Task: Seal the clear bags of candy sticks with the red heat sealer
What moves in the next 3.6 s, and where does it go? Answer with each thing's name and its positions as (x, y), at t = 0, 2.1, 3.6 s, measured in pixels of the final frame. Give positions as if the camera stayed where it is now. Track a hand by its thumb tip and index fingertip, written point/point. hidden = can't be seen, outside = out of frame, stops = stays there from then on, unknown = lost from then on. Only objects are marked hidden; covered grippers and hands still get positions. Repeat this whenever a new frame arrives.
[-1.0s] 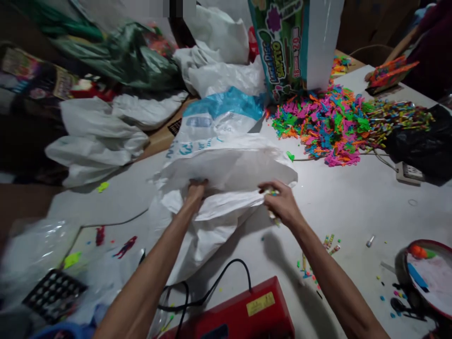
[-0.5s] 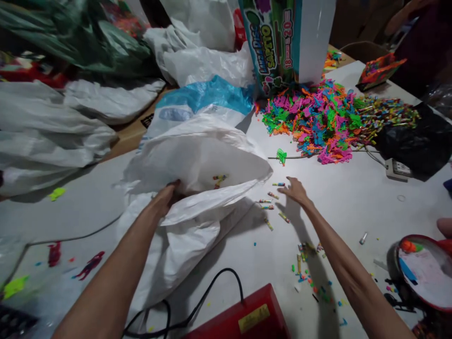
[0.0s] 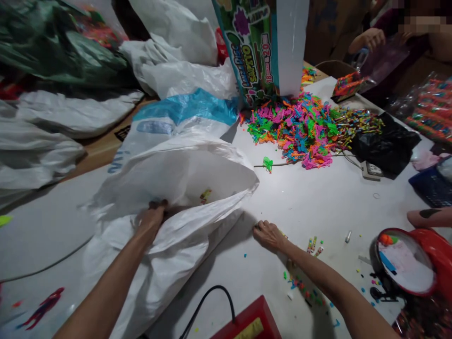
white woven sack with blue print: (173, 212) (229, 198) (229, 198)
handful of candy sticks: (260, 229) (245, 188) hidden
left hand: (168, 201)/(166, 209) (278, 248)/(274, 236) (290, 262)/(292, 250)
right hand: (262, 234)/(256, 231) (323, 247)/(328, 234) (314, 314)/(301, 300)

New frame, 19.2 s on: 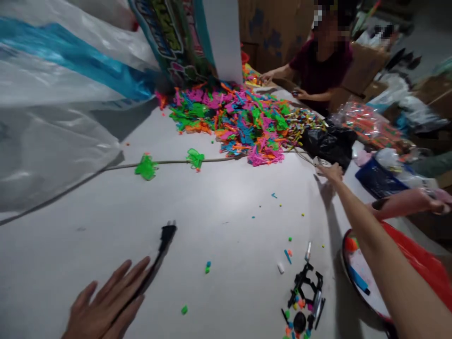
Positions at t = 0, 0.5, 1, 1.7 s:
beige power strip with cable: (323, 169) (284, 186) hidden outside
left hand: (133, 299)/(150, 267) (124, 295)/(144, 270) outside outside

